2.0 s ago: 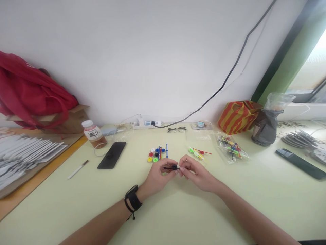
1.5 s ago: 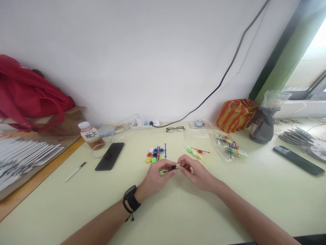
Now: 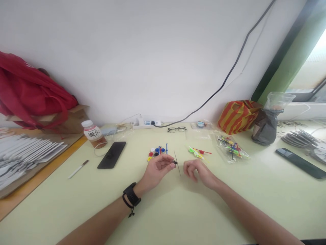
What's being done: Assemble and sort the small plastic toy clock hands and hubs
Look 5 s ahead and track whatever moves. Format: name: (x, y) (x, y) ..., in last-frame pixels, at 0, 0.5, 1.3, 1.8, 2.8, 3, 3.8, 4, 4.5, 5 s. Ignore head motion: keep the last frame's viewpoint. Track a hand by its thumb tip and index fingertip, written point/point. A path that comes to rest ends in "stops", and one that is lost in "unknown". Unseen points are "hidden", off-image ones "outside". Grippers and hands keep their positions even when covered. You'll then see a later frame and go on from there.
black clock hand with hub: (177, 163) (178, 165) (178, 164) (177, 165) (177, 166) (177, 166) (178, 168) (180, 167) (191, 159) (195, 156)
left hand: (176, 165)/(173, 161) (177, 168)/(175, 164) (176, 166)/(175, 162) (177, 167)/(176, 163) (176, 166)/(175, 163) (176, 166)/(176, 163) (177, 167)/(176, 164) (178, 170)/(177, 166) (163, 166)/(169, 154) (161, 160)/(165, 150)
right hand: (188, 161)/(190, 173) (179, 169)/(180, 164) (184, 165)/(181, 153) (182, 165)/(185, 166) (182, 167)/(185, 170) (181, 170)/(179, 164) (180, 169)/(183, 173) (180, 169)/(183, 174) (193, 158)/(196, 164) (196, 156)/(195, 156)

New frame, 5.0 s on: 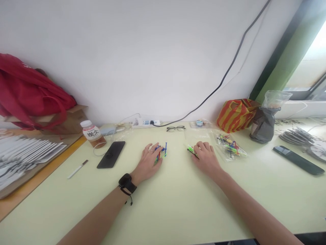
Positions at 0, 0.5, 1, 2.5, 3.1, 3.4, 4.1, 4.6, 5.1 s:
blue clock hand: (166, 150) (168, 150) (170, 150) (171, 156) (180, 156) (183, 163) (181, 156) (170, 165) (173, 165)
blue round hub: (163, 150) (164, 150) (170, 157) (175, 159) (175, 160) (174, 171) (175, 169) (174, 165) (173, 165)
left hand: (160, 159)/(164, 149) (159, 157)/(165, 150) (162, 160)/(171, 157) (162, 160)/(165, 154) (171, 171)/(177, 161) (173, 173)/(177, 173) (179, 174)/(177, 169) (178, 169)/(178, 165) (176, 169)/(173, 166)
right hand: (195, 154)/(194, 155) (178, 169)/(171, 159) (177, 170)/(171, 154) (181, 168)/(176, 161) (184, 163)/(181, 163) (186, 162)/(185, 165) (185, 156)/(183, 161) (179, 165)/(176, 163) (179, 163)/(178, 159)

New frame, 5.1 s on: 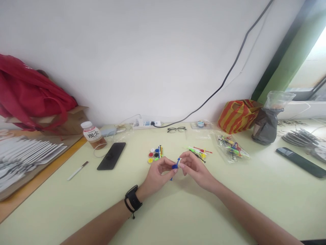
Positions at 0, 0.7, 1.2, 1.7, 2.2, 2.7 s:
blue clock hand: (175, 168) (174, 170) (181, 174) (178, 166) (178, 165) (177, 163)
blue round hub: (175, 167) (176, 169) (180, 172) (177, 164) stops
left hand: (178, 171)/(174, 168) (177, 172)/(178, 168) (180, 175)/(184, 169) (177, 167)/(178, 163) (177, 167)/(176, 161) (176, 166)/(174, 162)
right hand: (181, 165)/(180, 161) (182, 162)/(181, 159) (184, 160)/(183, 159) (184, 162)/(180, 158) (185, 163)/(188, 142) (184, 162)/(188, 174)

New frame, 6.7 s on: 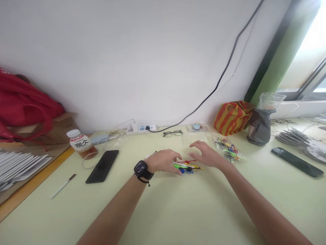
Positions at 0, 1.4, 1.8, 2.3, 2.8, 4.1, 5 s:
small clear plastic bag: (196, 140) (189, 142) (184, 142) (175, 144) (174, 140) (179, 144) (172, 131)
left hand: (184, 175)/(182, 162) (171, 151)/(171, 145) (170, 147)/(170, 135) (170, 142)/(168, 144) (168, 140)/(167, 141) (173, 138)/(171, 142) (163, 132)/(163, 135)
right hand: (190, 153)/(189, 147) (185, 147)/(188, 146) (184, 142)/(183, 145) (186, 130)/(185, 135) (187, 135)/(187, 133) (182, 132)/(181, 130) (183, 132)/(190, 129)

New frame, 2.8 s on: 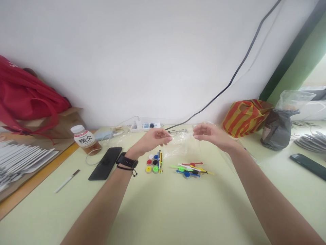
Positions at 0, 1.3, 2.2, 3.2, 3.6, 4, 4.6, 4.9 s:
small clear plastic bag: (181, 142) (187, 148) (179, 131) (184, 140) (192, 136) (185, 141) (174, 139) (174, 141)
left hand: (174, 141)/(173, 141) (180, 139)/(177, 143) (169, 132)/(168, 135) (169, 125)/(188, 133) (171, 127)/(167, 111) (185, 159)/(192, 132) (173, 150)/(174, 132) (172, 149)/(177, 133)
right hand: (195, 136)/(195, 133) (190, 133)/(188, 130) (191, 133)/(198, 129) (207, 140)/(177, 138) (205, 116)/(180, 129) (190, 124)/(178, 139) (188, 165)/(185, 163) (190, 162)/(185, 160)

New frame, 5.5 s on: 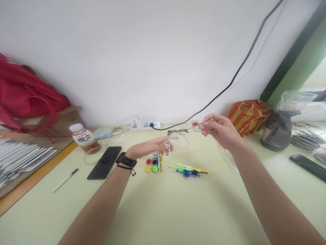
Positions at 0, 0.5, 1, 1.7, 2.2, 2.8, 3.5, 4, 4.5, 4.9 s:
small clear plastic bag: (176, 140) (176, 142) (176, 148) (176, 145) (176, 144) (175, 147) (175, 151) (171, 147) (166, 140) (170, 136)
red clock hand with hub: (195, 125) (189, 137) (181, 146) (168, 148) (167, 148) (167, 151) (167, 154) (166, 152) (162, 143) (161, 140)
white clock hand with hub: (189, 168) (189, 168) (189, 168) (187, 167) (196, 128) (186, 138) (172, 152) (169, 151) (165, 139) (164, 136)
green clock hand with hub: (181, 169) (181, 169) (181, 169) (181, 169) (181, 169) (181, 169) (181, 169) (181, 169) (180, 169) (187, 151)
left hand: (170, 147)/(179, 139) (172, 146)/(182, 138) (176, 162)/(188, 142) (172, 149)/(183, 138) (169, 137)/(181, 139) (170, 136)/(184, 141) (173, 136)/(186, 143) (170, 133)/(179, 151) (165, 132)/(168, 133) (170, 139)/(169, 136)
right hand: (204, 123)/(205, 124) (199, 132)/(198, 133) (189, 141)/(187, 139) (184, 168)/(179, 166) (199, 131)/(198, 132) (198, 133)/(196, 134) (186, 136)/(184, 144) (192, 138)/(189, 139) (188, 171)/(187, 172) (192, 149)/(191, 151)

